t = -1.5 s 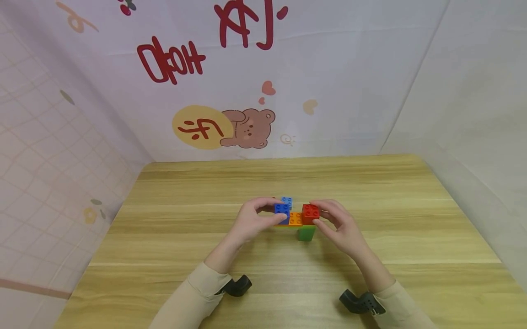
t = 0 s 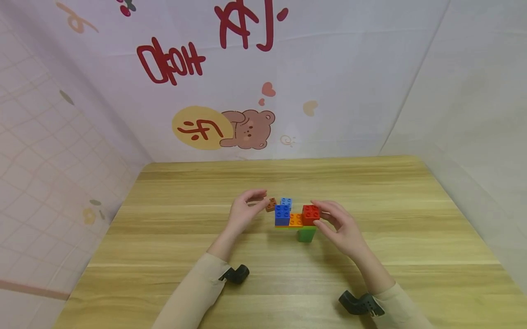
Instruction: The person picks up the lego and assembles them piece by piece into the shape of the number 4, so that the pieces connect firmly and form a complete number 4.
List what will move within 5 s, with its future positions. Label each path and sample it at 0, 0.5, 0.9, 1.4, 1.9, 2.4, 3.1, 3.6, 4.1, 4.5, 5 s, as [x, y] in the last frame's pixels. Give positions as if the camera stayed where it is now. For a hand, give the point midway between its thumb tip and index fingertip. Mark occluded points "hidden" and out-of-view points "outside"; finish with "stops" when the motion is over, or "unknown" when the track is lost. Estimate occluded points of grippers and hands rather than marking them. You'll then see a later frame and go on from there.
brown lego brick: [271, 205] [271, 205] [270, 203] [270, 202] [268, 201] [274, 186] [303, 202] [309, 208] stops
left hand: [268, 196] [270, 198] [271, 200] [272, 203] [269, 201] [275, 186] [306, 205] [312, 208] [316, 209] stops

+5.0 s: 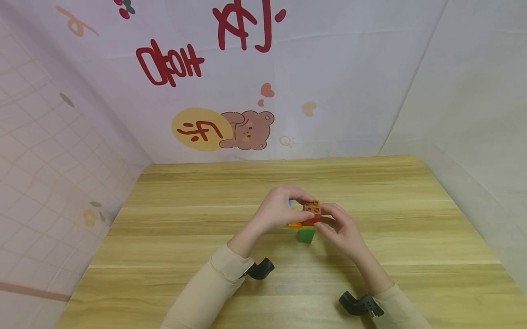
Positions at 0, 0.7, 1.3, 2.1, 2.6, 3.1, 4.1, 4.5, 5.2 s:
light blue lego brick: [291, 204] [291, 204] [291, 204] [291, 204] [291, 204] [286, 204] [268, 201] [262, 198] [279, 210]
left hand: [317, 210] [316, 211] [317, 211] [280, 187] [284, 199] [286, 206] [269, 201] [265, 196] [283, 208]

